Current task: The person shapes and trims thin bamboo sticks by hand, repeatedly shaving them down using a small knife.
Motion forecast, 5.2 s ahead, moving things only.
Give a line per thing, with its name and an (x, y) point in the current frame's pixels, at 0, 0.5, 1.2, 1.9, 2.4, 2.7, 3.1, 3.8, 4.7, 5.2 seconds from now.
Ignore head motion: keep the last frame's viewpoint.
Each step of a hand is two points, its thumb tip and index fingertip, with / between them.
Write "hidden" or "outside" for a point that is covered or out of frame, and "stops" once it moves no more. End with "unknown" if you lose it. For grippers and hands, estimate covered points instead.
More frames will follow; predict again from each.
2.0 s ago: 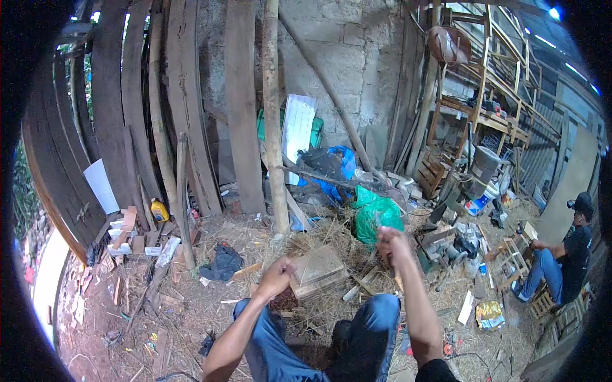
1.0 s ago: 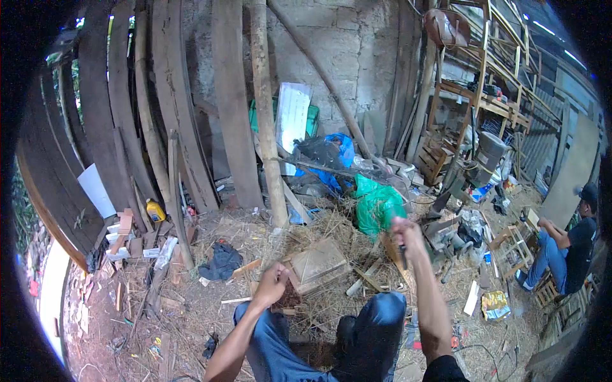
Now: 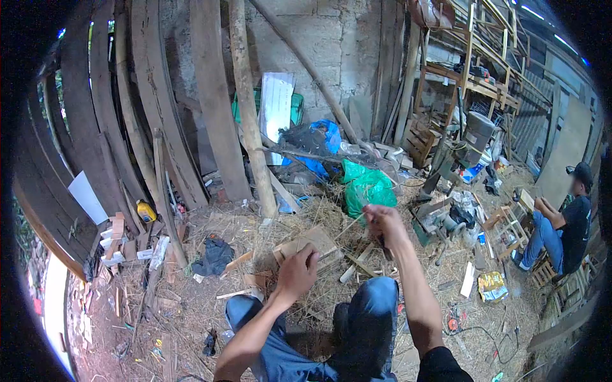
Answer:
small knife with black handle: (376, 225) (344, 241) (357, 222) (325, 237) (319, 236) (324, 233) (351, 220) (318, 230) (350, 221) (325, 228)
thin bamboo stick: (346, 229) (301, 199) (299, 227) (311, 229) (307, 231) (310, 229) (314, 216) (310, 225) (316, 217) (312, 218)
left hand: (316, 254)/(313, 255) (313, 231)/(316, 231) (270, 233)/(273, 231) (304, 232)/(304, 233) (304, 233)/(305, 237) (306, 234)/(306, 236) (286, 223)/(291, 228) (303, 229)/(304, 231) (292, 230)/(290, 232) (298, 228)/(297, 228)
right hand: (373, 204)/(369, 212) (330, 231)/(330, 233) (348, 224)/(350, 220) (315, 228)/(310, 226) (311, 227)/(312, 232) (318, 220)/(318, 225) (348, 202)/(342, 205) (313, 220)/(309, 222) (349, 202)/(345, 204) (320, 214)/(317, 218)

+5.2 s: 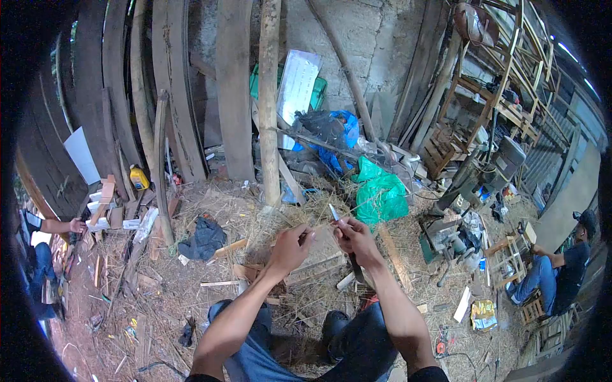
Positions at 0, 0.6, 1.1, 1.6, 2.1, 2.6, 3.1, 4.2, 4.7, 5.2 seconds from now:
small knife with black handle: (345, 239) (355, 236) (325, 246) (368, 230) (337, 246) (349, 239) (337, 247) (337, 251) (344, 244) (342, 247)
thin bamboo stick: (332, 224) (336, 226) (316, 228) (330, 223) (325, 227) (335, 226) (324, 231) stops
left hand: (313, 234)/(310, 233) (310, 236)/(308, 235) (308, 226)/(305, 228) (297, 233)/(295, 233) (314, 234)/(311, 234) (313, 239)/(309, 237) stops
right hand: (342, 221)/(337, 224) (352, 216)/(350, 226) (317, 228)/(313, 223) (368, 208)/(365, 212) (330, 226)/(327, 228) (344, 221)/(343, 225) (329, 231)/(323, 225) (329, 231)/(324, 234) (334, 225)/(333, 229) (336, 227)/(328, 225)

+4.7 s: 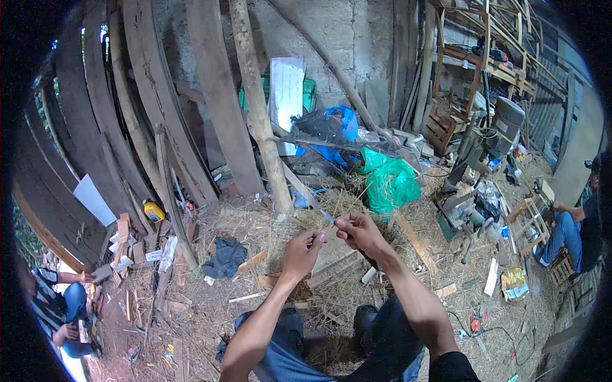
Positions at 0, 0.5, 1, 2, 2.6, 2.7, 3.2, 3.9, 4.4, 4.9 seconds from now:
small knife with black handle: (351, 240) (349, 243) (359, 230) (355, 238) (383, 230) (371, 237) (352, 243) (362, 229) (356, 242) (374, 232)
thin bamboo stick: (335, 228) (331, 229) (340, 226) (335, 226) (335, 229) (331, 228) (293, 223) (335, 220) (343, 226) (340, 224)
left hand: (322, 238)/(323, 241) (319, 236)/(321, 239) (321, 245)/(322, 248) (321, 241)/(322, 241) (305, 242)/(308, 246) (309, 238)/(315, 241) (312, 228)/(315, 232) (312, 232)/(312, 233) (332, 240)/(331, 235) (314, 238)/(315, 238)
right hand: (338, 222)/(338, 226) (339, 225)/(332, 224) (352, 214)/(347, 222) (344, 218)/(341, 223) (370, 213)/(371, 218) (351, 222)/(354, 221) (335, 238)/(338, 245) (358, 212)/(351, 209) (344, 225)/(344, 232) (369, 214)/(363, 215)

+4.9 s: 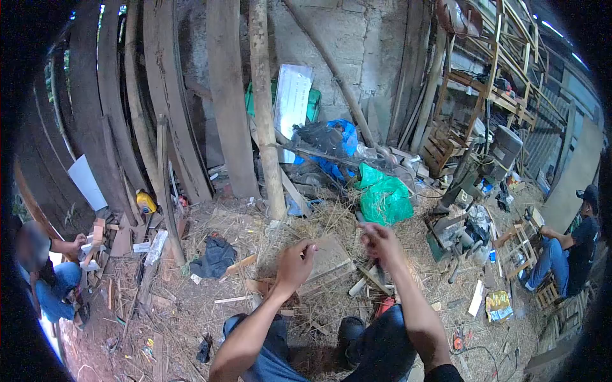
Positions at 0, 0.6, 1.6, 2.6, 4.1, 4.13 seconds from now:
small knife with black handle: (371, 245) (399, 237) (352, 255) (347, 256) (350, 245) (348, 241)
thin bamboo stick: (339, 235) (343, 244) (334, 238) (338, 245) (311, 203) (310, 203)
left hand: (312, 246)/(313, 246) (317, 260)/(317, 261) (320, 250)/(323, 253) (324, 254)/(325, 251) (296, 231)/(297, 229) (297, 232)/(298, 230)
right hand: (367, 228)/(361, 228) (399, 215)/(394, 213) (345, 236)/(337, 231) (339, 240)/(339, 248) (340, 242)/(330, 236) (341, 241)/(331, 235)

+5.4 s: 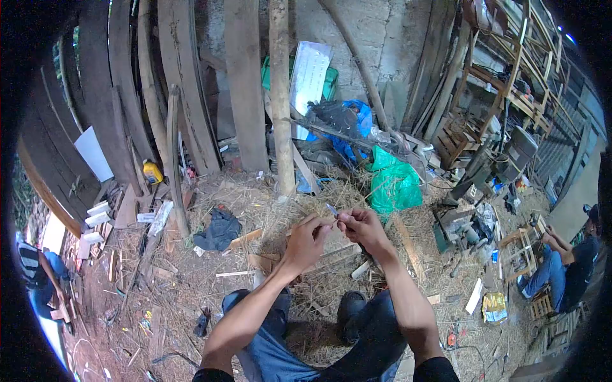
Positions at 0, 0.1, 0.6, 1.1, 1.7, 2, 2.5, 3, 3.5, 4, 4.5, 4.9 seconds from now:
small knife with black handle: (349, 229) (351, 228) (391, 217) (354, 234) (369, 225) (397, 222) (377, 221) (380, 219) (371, 225) (375, 220) (402, 215) (372, 221)
thin bamboo stick: (339, 219) (339, 216) (341, 213) (338, 221) (352, 215) (341, 213) (350, 207) (354, 208) (353, 205) (351, 207) (334, 212) (343, 205)
left hand: (329, 227)/(328, 225) (326, 226)/(325, 224) (309, 230)/(312, 229) (322, 224)/(323, 225) (327, 232)/(326, 230) (306, 226)/(307, 224) (318, 226)/(319, 223) (320, 226)/(321, 223) (322, 227)/(322, 223) (318, 222)/(319, 218) (302, 222)/(303, 218) (316, 219)/(316, 215)
right hand: (342, 215)/(340, 220) (342, 212)/(340, 217) (395, 192)/(386, 196) (345, 213)/(338, 215) (360, 209)/(358, 216) (396, 198)/(391, 200) (372, 199)/(368, 204) (376, 197)/(375, 205) (364, 200)/(362, 211) (373, 198)/(367, 191) (407, 190)/(401, 195) (369, 197)/(363, 194)

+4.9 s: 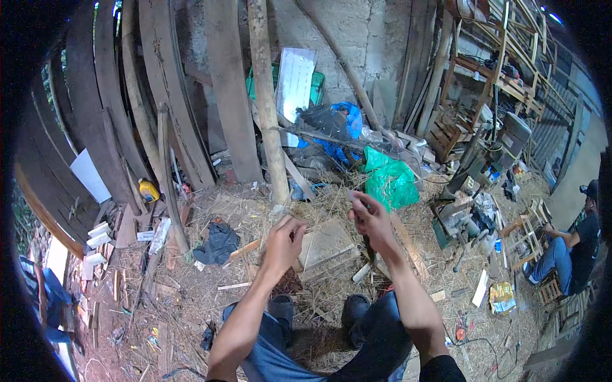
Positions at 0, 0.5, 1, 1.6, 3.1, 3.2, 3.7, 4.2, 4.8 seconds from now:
small knife with black handle: (362, 225) (354, 230) (364, 228) (389, 217) (402, 219) (386, 220) (370, 220) (366, 217) (341, 231)
thin bamboo stick: (331, 212) (337, 214) (342, 209) (324, 214) (307, 217) (311, 220) (332, 213) stops
left hand: (304, 228)/(305, 224) (311, 231)/(311, 228) (310, 235)/(312, 229) (292, 231)/(293, 227) (280, 234)/(280, 233) (282, 232)/(282, 231) (305, 233)/(304, 231) (305, 238)/(303, 236) (319, 227)/(316, 227)
right hand: (356, 201)/(351, 198) (344, 207)/(342, 213) (354, 201)/(353, 210) (386, 197)/(382, 200) (408, 193)/(402, 192) (385, 201)/(380, 198) (364, 194)/(358, 198) (365, 194)/(358, 189) (334, 209)/(328, 215)

